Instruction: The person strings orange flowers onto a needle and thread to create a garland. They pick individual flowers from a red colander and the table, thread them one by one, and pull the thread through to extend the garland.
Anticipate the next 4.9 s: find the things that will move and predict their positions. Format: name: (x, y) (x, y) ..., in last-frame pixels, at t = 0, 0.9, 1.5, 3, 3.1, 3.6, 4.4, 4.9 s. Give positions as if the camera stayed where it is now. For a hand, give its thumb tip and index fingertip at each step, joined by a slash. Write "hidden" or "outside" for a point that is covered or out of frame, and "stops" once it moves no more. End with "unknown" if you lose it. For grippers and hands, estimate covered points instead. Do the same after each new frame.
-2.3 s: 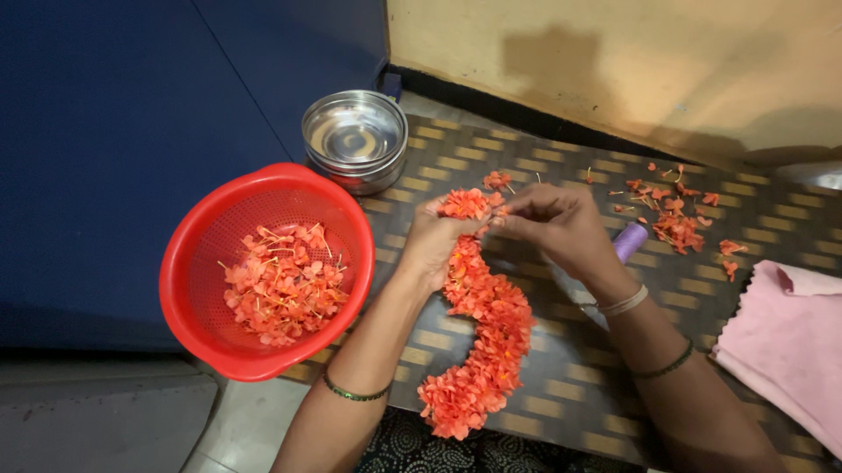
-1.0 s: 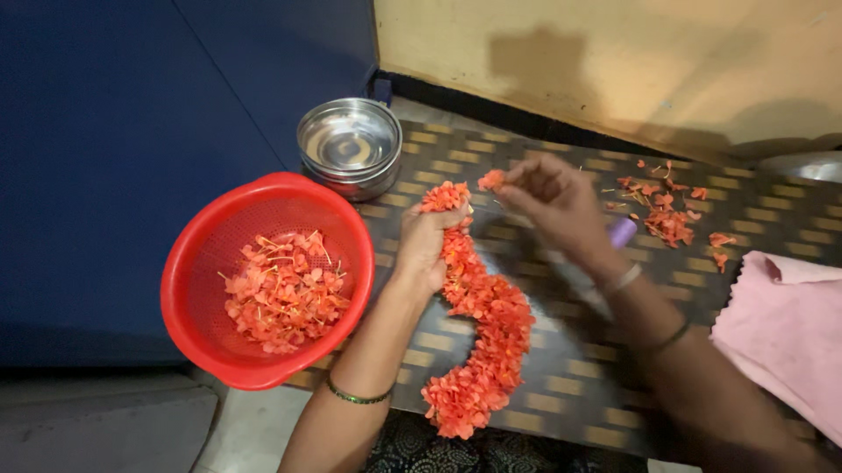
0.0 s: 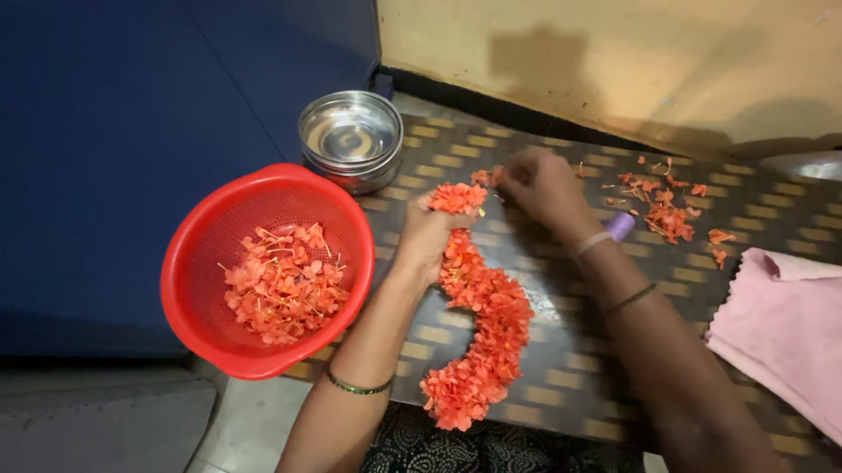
orange flower garland: (496, 302) (496, 303) (500, 307) (581, 323) (580, 317) (459, 329) (495, 314) (498, 305)
red plastic colander: (267, 271) (267, 271) (267, 271) (267, 271) (267, 271) (267, 271) (313, 151) (499, 104)
bunch of loose orange flowers: (283, 281) (283, 281) (283, 281) (359, 247) (361, 243) (436, 177) (492, 204) (492, 204)
left hand: (473, 218)/(470, 200) (476, 208)/(472, 195) (485, 239)/(490, 223) (497, 227)/(488, 226) (469, 233)/(458, 233) (449, 287)/(454, 278) (473, 272)/(477, 257) (451, 245)/(457, 227)
right hand: (502, 180)/(511, 176) (486, 210)/(482, 199) (486, 176)/(481, 149) (362, 236)/(336, 230) (367, 235)/(339, 229) (429, 185)/(420, 178) (429, 151)/(421, 140) (571, 162)/(582, 152)

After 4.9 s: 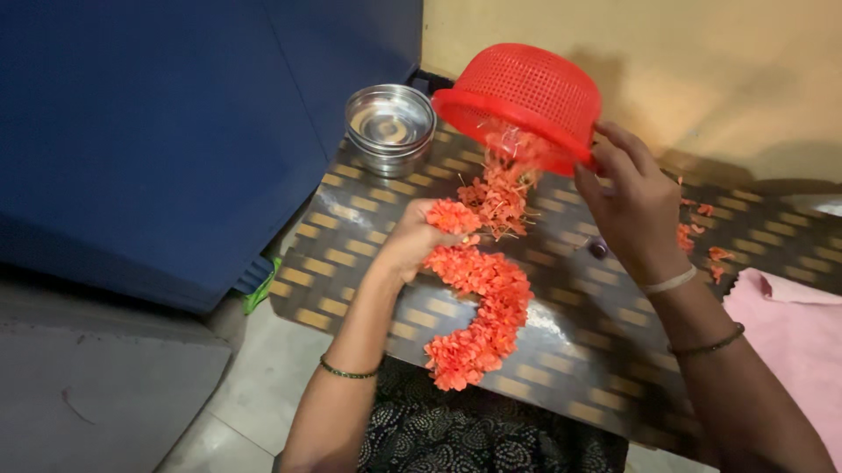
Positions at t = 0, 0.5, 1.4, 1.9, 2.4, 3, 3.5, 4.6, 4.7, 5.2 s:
orange flower garland: (501, 294) (506, 300) (509, 310) (447, 304) (443, 302) (452, 305) stops
red plastic colander: (520, 108) (577, 103) (795, 289) stops
purple thread spool: (600, 247) (600, 247) (625, 245) (646, 342) (625, 287) stops
left hand: (463, 234)/(470, 219) (460, 245)/(466, 231) (465, 239)/(469, 223) (467, 214)/(468, 203) (473, 225)/(479, 214) (496, 224)/(499, 220) (497, 220)/(500, 212) stops
right hand: (580, 164)/(590, 155) (635, 175)/(649, 178) (670, 271)/(632, 241) (635, 343)/(615, 323) (634, 240)/(630, 216) (540, 225)/(545, 220) (510, 225)/(504, 216) (568, 213)/(567, 212) (571, 212)/(570, 212) (543, 239)/(533, 219)

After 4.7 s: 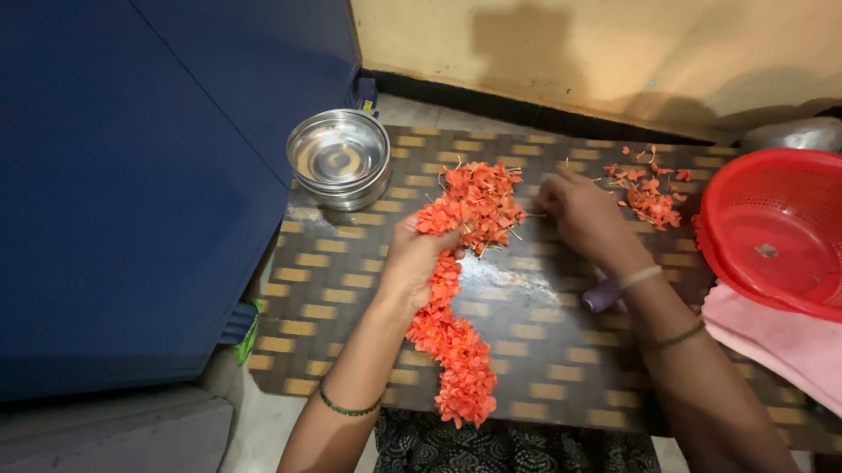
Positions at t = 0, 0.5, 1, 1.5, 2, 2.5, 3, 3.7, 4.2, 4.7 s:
left hand: (461, 229)/(464, 218) (464, 228)/(465, 217) (467, 228)/(467, 223) (472, 234)/(474, 217) (474, 257)/(482, 235) (479, 266)/(489, 250) (464, 231)/(468, 224) (465, 233)/(468, 219) (464, 245)/(472, 223) (468, 238)/(467, 218)
right hand: (543, 202)/(542, 202) (516, 245)/(502, 225) (475, 233)/(471, 221) (480, 234)/(470, 211) (527, 200)/(522, 211) (528, 233)/(528, 232) (538, 215)/(529, 208) (473, 228)/(469, 179) (510, 206)/(512, 176) (533, 208)/(540, 199)

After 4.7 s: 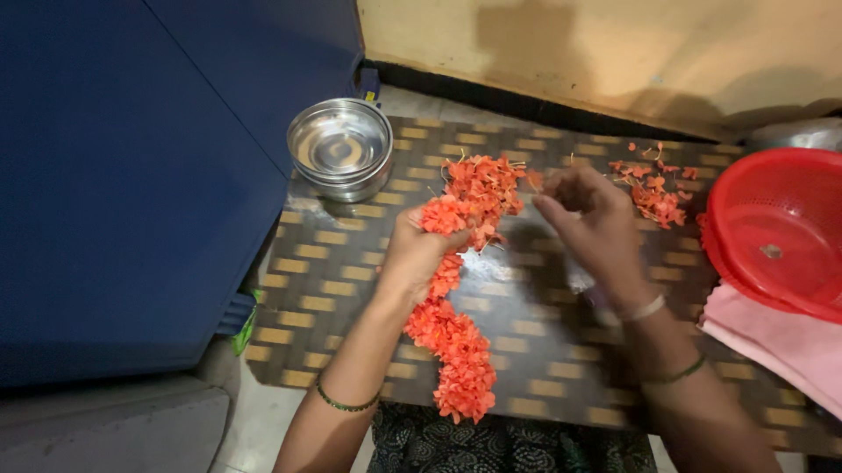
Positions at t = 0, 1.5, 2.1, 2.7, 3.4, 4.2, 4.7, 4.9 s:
left hand: (470, 231)/(470, 211) (467, 231)/(470, 212) (459, 213)/(456, 199) (468, 221)/(471, 204) (445, 227)/(458, 202) (470, 247)/(486, 230) (463, 262)/(493, 238) (450, 237)/(465, 219)
right hand: (538, 201)/(545, 192) (539, 187)/(539, 188) (467, 212)/(465, 203) (503, 194)/(467, 194) (502, 205)/(496, 207) (497, 204)/(495, 201) (507, 205)/(498, 209) (510, 244)/(498, 246)

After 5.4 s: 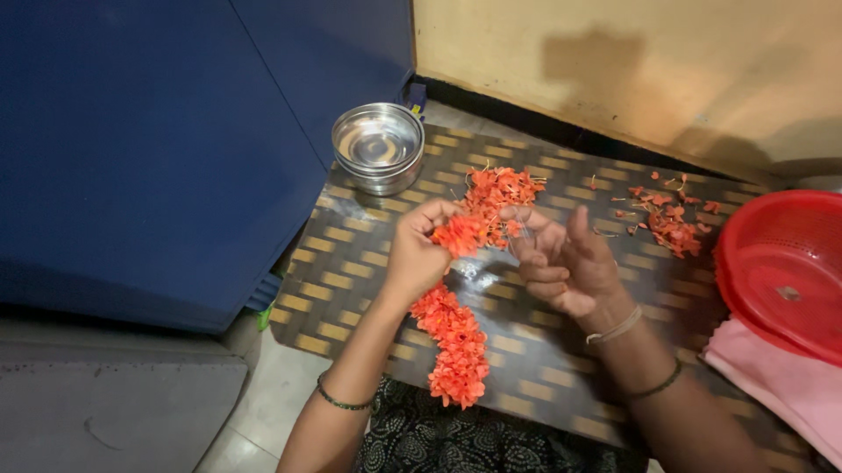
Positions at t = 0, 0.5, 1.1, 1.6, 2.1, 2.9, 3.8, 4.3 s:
orange flower garland: (439, 311) (447, 320) (443, 311) (440, 311) (438, 313) (403, 309) (406, 318) (412, 316)
left hand: (457, 244)/(468, 220) (464, 262)/(488, 249) (471, 230)/(462, 221) (457, 254)/(462, 249) (458, 249)/(462, 245) (446, 224)/(454, 207) (469, 272)/(484, 255) (479, 242)/(485, 232)
right hand: (585, 203)/(509, 217) (571, 212)/(481, 231) (553, 216)/(490, 222) (553, 195)/(550, 193) (519, 240)/(514, 248) (504, 297)/(499, 262) (608, 257)/(586, 245) (523, 233)/(520, 230)

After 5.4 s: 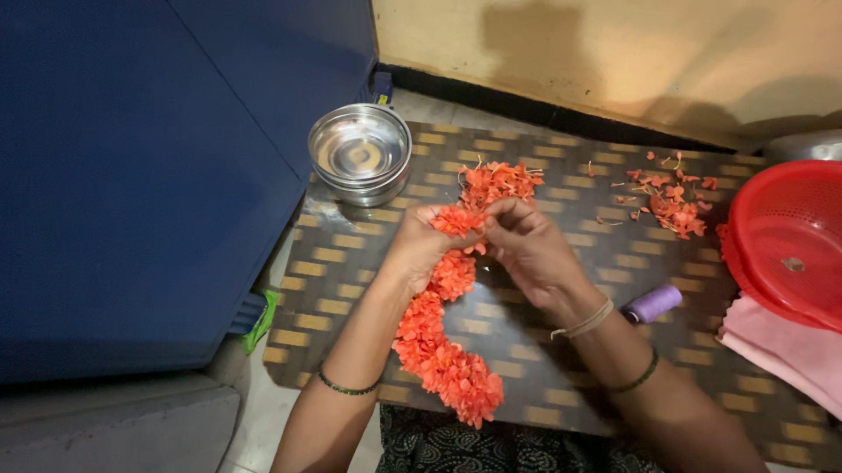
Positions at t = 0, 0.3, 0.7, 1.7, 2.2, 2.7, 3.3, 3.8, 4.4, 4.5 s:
single orange flower: hidden hidden hidden hidden hidden hidden (506, 171) (476, 170) (451, 197) hidden
left hand: (479, 234)/(480, 224) (477, 233)/(478, 217) (483, 233)/(484, 220) (463, 229)/(468, 209) (468, 223)/(470, 209) (463, 227)/(462, 211) (461, 218)/(463, 202) (461, 213)/(463, 200) (461, 210)/(460, 201) (457, 216)/(456, 199)
right hand: (485, 222)/(485, 214) (555, 161)/(546, 150) (544, 171)/(546, 169) (577, 272)/(549, 255) (483, 225)/(478, 210) (512, 200)/(495, 188) (520, 171)/(514, 162) (495, 176)/(494, 168) (474, 218)/(466, 202) (481, 228)/(463, 213)

